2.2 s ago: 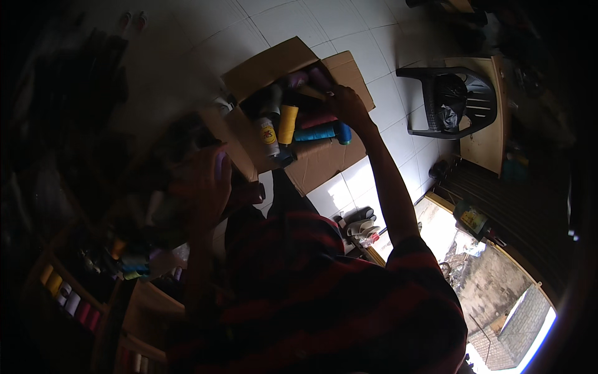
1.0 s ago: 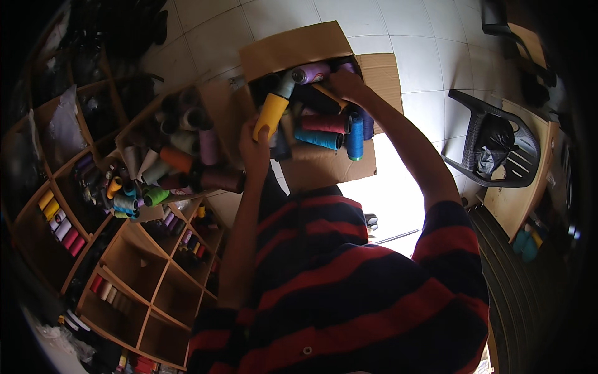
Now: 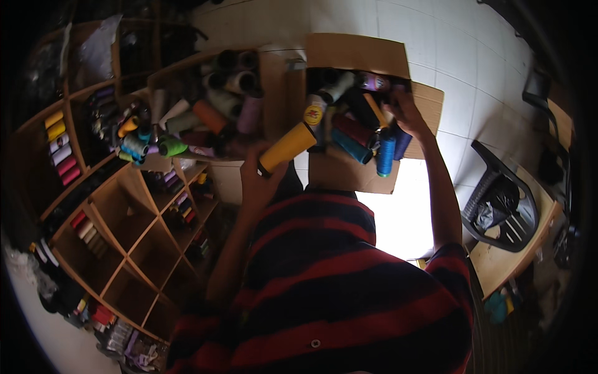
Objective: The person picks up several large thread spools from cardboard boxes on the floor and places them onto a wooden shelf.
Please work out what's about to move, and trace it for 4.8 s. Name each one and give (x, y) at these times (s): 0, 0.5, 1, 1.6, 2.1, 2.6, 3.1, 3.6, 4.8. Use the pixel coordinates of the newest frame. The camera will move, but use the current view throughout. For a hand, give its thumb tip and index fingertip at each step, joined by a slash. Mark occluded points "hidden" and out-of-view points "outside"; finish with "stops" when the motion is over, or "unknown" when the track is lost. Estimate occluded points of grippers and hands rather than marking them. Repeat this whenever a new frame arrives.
yellow thread spool: (287, 149) (190, 114) (183, 110) stops
large cream thread spool: hidden (403, 96) (354, 107) (302, 141) (334, 127) (339, 127) (324, 161) (296, 173) (280, 175)
beige thread spool with green core: hidden hidden hidden hidden hidden hidden (328, 140) (309, 145) (301, 140)
left hand: (281, 160)/(266, 145) (196, 124)/(181, 121) (190, 113)/(169, 111) (315, 133)/(309, 125) (336, 144)/(334, 120) (335, 145)/(335, 123) (326, 177)/(328, 149) (305, 180)/(303, 155) (289, 172)/(280, 150)
right hand: (385, 106)/(390, 101) (435, 92)/(424, 86) (384, 107)/(362, 102) (358, 137)/(367, 119) (401, 106)/(411, 103) (353, 113)/(350, 108) (342, 113)/(342, 111) (337, 121)/(336, 117) (380, 150)/(382, 148)

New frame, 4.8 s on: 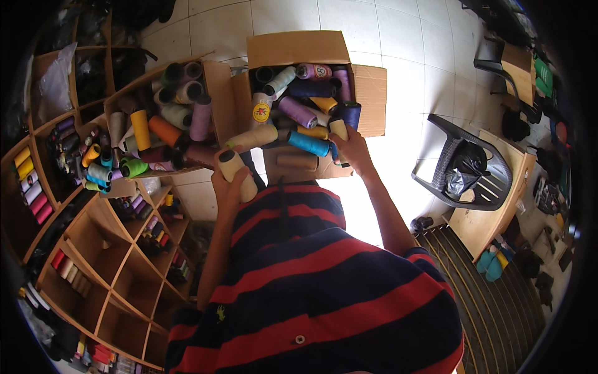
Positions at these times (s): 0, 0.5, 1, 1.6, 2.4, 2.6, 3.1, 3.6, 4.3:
large cream thread spool: (237, 175) (242, 173) (234, 173) (230, 174) (168, 227) (179, 234) (213, 207) (245, 183) (294, 197)
beige thread spool with green core: (252, 138) (261, 137) (258, 134) (263, 144) (181, 202) (193, 211) (242, 190) (274, 177) (311, 201)
slim cream thread spool: (339, 135) (322, 144) (341, 151) (329, 153) (326, 164) (312, 150) (323, 191) (314, 246) (345, 226)
left hand: (246, 170)/(234, 151) (252, 169)/(242, 150) (235, 161)/(238, 145) (223, 161)/(236, 148) (142, 224)/(156, 208) (153, 229)/(169, 215) (197, 191)/(214, 183) (245, 170)/(253, 162) (306, 194)/(304, 181)
right hand: (331, 135)/(334, 133) (320, 151)/(328, 137) (354, 133)/(329, 137) (335, 144)/(327, 137) (321, 155)/(329, 152) (310, 141)/(309, 138) (321, 186)/(320, 185) (310, 243)/(308, 244) (350, 222)/(345, 216)

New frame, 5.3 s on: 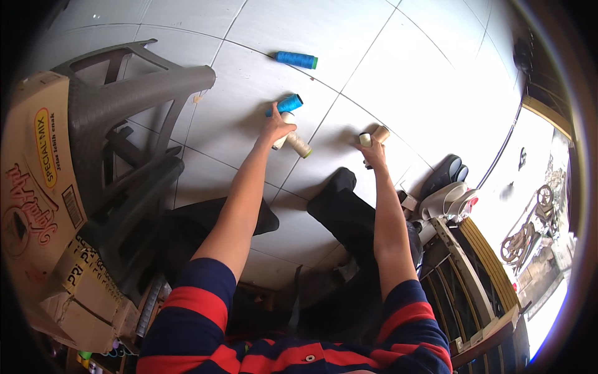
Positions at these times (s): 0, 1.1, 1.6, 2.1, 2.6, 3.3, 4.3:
large cream thread spool: (282, 131) (239, 252) outside (59, 331) (26, 261) (63, 323) outside
beige thread spool with green core: (299, 145) (277, 247) outside hidden hidden (28, 282) outside
slim cream thread spool: (366, 147) (326, 158) hidden hidden hidden hidden (81, 324)
turquoise thread spool: (286, 105) (226, 206) (90, 370) hidden hidden hidden hidden
blue thread spool: (295, 60) (292, 140) hidden hidden hidden hidden hidden
tan brown thread spool: (379, 136) (316, 118) (72, 146) hidden hidden hidden hidden
left hand: (294, 128)/(272, 101) (241, 236)/(250, 232) outside unknown
right hand: (356, 146)/(369, 136) (299, 174)/(316, 153) unknown

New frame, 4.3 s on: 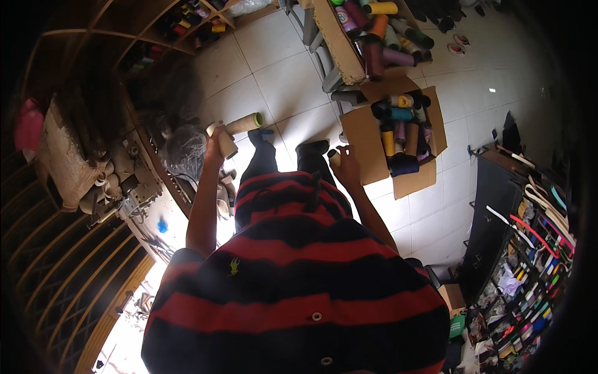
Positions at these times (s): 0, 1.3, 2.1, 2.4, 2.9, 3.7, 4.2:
large cream thread spool: (223, 141) (232, 143) (243, 99) (262, 83) (261, 98) (234, 66) outside
beige thread spool with green core: (244, 123) (244, 134) (266, 95) (291, 81) (292, 92) (270, 44) outside
slim cream thread spool: (335, 159) (281, 138) (310, 115) (375, 126) (387, 134) (347, 77) outside
blue thread spool: (267, 137) (265, 127) (306, 88) (390, 99) (410, 124) (406, 120) hidden
left hand: (222, 127)/(223, 123) (237, 136)/(233, 136) (251, 94)/(247, 89) (275, 75)/(270, 68) (270, 86)/(267, 79) (232, 48)/(235, 44) outside
right hand: (331, 163)/(339, 150) (281, 138)/(277, 135) (303, 119)/(304, 98) (365, 127)/(379, 109) (382, 137)/(398, 122) (348, 54)/(345, 57) (179, 3)/outside

